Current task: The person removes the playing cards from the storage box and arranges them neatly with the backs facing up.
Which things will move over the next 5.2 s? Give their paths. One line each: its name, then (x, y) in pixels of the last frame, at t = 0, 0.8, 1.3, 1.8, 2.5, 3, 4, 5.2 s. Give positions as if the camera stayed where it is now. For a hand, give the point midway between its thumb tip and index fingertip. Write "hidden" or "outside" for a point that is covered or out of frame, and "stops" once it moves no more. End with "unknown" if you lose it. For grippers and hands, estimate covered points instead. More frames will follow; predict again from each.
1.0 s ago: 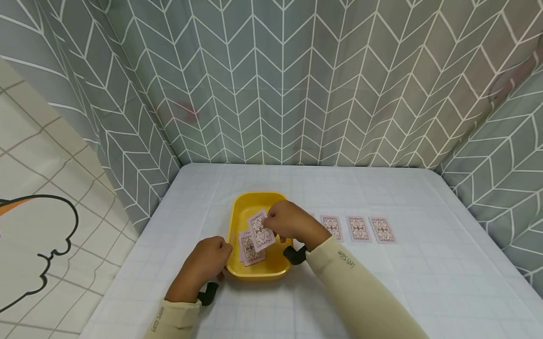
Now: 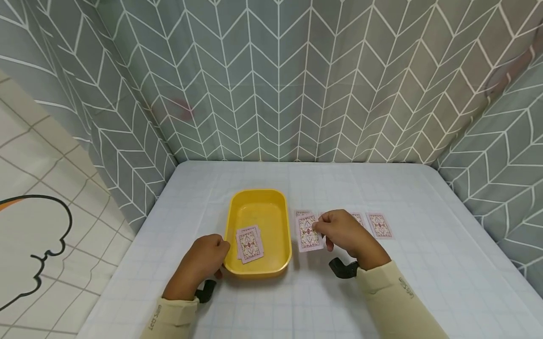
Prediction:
red-backed playing card: (309, 233) (306, 253) stops
right hand: (314, 234) (314, 256) (317, 259) (317, 251) (277, 221) (255, 226) (250, 246) (252, 244)

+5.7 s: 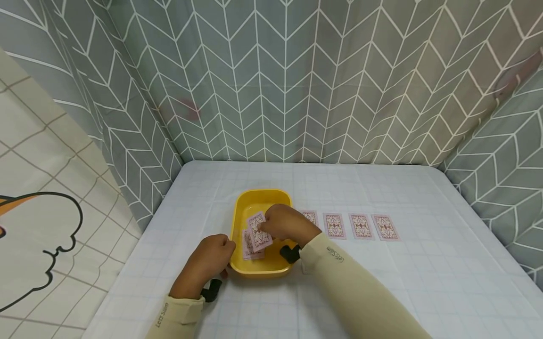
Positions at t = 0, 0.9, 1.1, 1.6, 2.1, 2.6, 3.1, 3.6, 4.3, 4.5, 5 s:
red-backed playing card: (260, 231) (310, 227) (321, 229) (340, 248) (340, 257) stops
right hand: (262, 234) (316, 229) (327, 232) (346, 252) (347, 261) (348, 265) (348, 264) (328, 232) (260, 224) (255, 230) (251, 244)

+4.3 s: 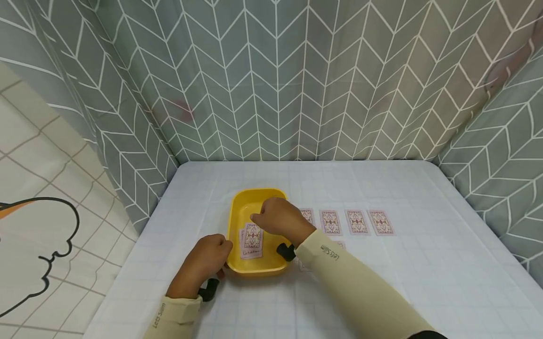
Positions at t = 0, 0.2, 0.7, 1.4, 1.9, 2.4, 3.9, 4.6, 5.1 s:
red-backed playing card: (253, 237) (253, 237) (252, 237) (253, 238) (250, 233) (263, 219) (343, 232) (363, 250) (366, 256)
right hand: (256, 223) (251, 229) (247, 243) (254, 246) (251, 238) (267, 223) (353, 237) (373, 255) (377, 262)

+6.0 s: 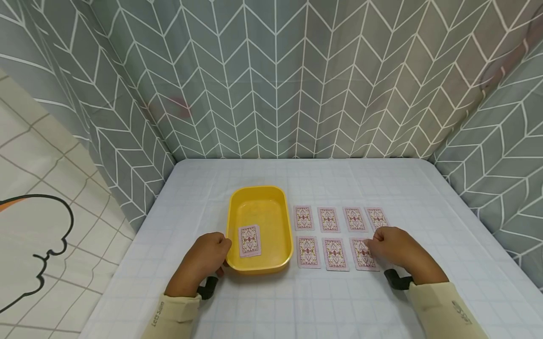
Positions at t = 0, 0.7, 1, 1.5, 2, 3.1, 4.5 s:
red-backed playing card: (249, 241) (249, 241) (249, 241) (249, 241) (249, 241) (249, 242) (251, 227)
right hand: (372, 249) (331, 221) (310, 217) (269, 220) (249, 222) (247, 243) (254, 226)

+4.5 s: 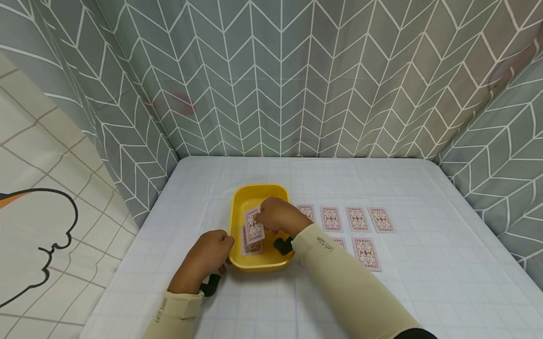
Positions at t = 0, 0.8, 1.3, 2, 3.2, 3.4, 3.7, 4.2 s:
red-backed playing card: (254, 225) (279, 219) (312, 218) (360, 226) (394, 249) stops
right hand: (256, 224) (282, 217) (318, 216) (369, 227) (406, 250) (403, 253) stops

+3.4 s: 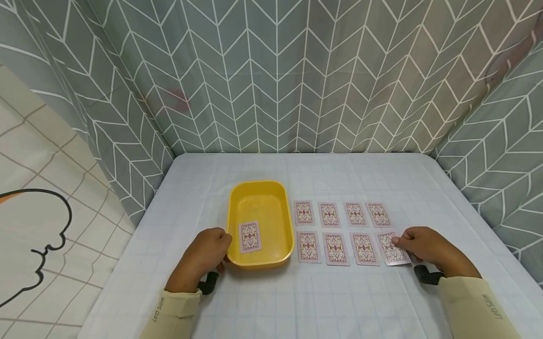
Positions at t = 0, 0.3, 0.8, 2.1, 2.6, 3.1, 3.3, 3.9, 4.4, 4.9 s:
right hand: (401, 248) (400, 248) (400, 248) (345, 214) (309, 203) (272, 204) (258, 209) (244, 225) (246, 233) (241, 238)

